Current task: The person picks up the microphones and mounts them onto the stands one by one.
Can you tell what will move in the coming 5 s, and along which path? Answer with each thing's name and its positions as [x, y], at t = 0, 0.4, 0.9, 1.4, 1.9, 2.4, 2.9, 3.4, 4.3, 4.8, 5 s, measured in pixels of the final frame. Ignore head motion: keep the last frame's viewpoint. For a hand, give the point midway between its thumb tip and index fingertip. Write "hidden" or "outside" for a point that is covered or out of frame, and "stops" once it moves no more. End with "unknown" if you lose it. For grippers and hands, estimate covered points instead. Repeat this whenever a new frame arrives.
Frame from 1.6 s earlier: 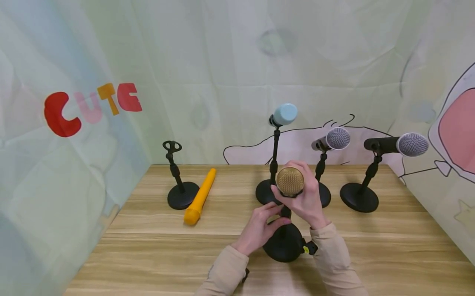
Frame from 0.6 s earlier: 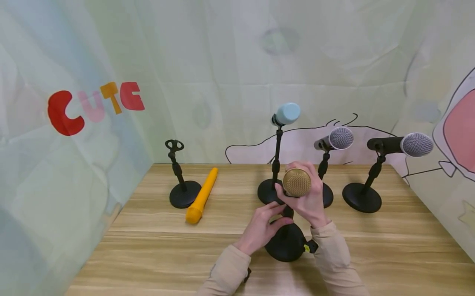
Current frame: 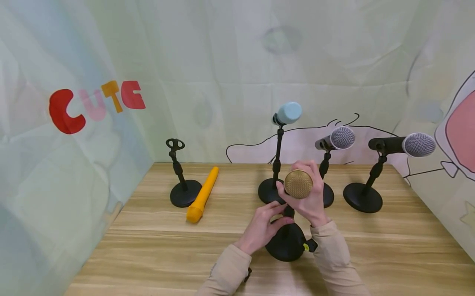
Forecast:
gold microphone: [298, 183] [297, 183] [288, 181] [289, 181] [289, 182] [290, 182] [290, 182] [298, 184] [310, 185] [305, 186] [305, 186]
left hand: [284, 213] [284, 214] [284, 214] [284, 213] [285, 214] [285, 213] [285, 213] [286, 214] [278, 191] [281, 191] [283, 193]

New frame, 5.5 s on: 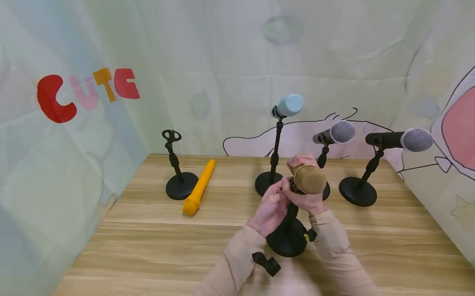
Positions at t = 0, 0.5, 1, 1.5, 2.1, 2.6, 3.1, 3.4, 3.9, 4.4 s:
gold microphone: [308, 179] [306, 182] [305, 186] [306, 189] [304, 190] [302, 190] [301, 190] [295, 187] [287, 183] [288, 183]
left hand: [284, 187] [284, 185] [282, 200] [286, 212] [285, 211] [285, 211] [286, 219] [283, 216] [276, 215] [274, 222]
right hand: [280, 172] [279, 174] [278, 172] [278, 174] [274, 178] [274, 181] [275, 180] [284, 179] [271, 202] [270, 203]

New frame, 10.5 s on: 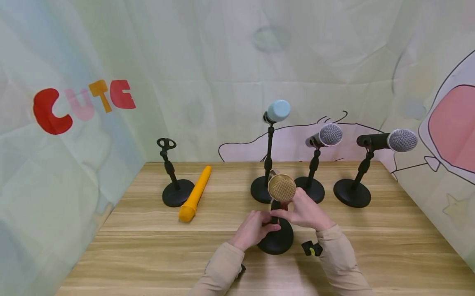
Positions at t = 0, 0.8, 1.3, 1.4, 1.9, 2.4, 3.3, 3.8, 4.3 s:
gold microphone: [281, 187] [281, 187] [281, 187] [282, 187] [282, 182] [284, 166] [283, 152] stops
black microphone stand: [275, 220] [275, 220] [275, 220] [275, 220] [275, 218] [276, 213] [276, 209] stops
left hand: [267, 227] [269, 226] [269, 226] [269, 226] [270, 226] [270, 225] [271, 217] [269, 207] [270, 205]
right hand: [263, 206] [262, 207] [265, 202] [266, 200] [266, 194] [267, 181] [267, 170] stops

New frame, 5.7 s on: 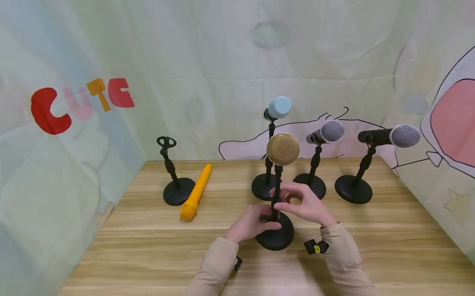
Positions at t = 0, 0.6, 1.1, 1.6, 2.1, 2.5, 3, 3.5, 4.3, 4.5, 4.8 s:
gold microphone: [283, 150] [283, 150] [283, 150] [283, 150] [283, 151] [283, 151] [282, 150] [256, 146] [227, 120] [221, 114] [217, 110]
black microphone stand: [275, 206] [276, 206] [276, 206] [276, 206] [277, 206] [277, 206] [276, 206] [257, 203] [234, 174] [232, 169] [229, 165]
left hand: [271, 218] [270, 220] [270, 221] [270, 220] [270, 221] [270, 221] [270, 221] [254, 217] [233, 189] [230, 184] [228, 180]

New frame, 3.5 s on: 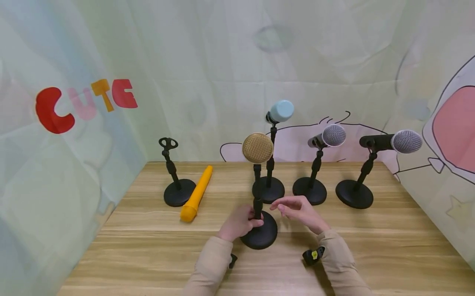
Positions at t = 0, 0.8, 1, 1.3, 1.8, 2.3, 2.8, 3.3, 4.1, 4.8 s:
gold microphone: [258, 149] [229, 122] [223, 117] [220, 113] stops
black microphone stand: [258, 206] [235, 176] [233, 171] [230, 167] stops
left hand: [254, 219] [233, 191] [231, 186] [229, 182] [228, 182] [226, 181] [222, 186] [215, 192] [181, 191] [185, 198]

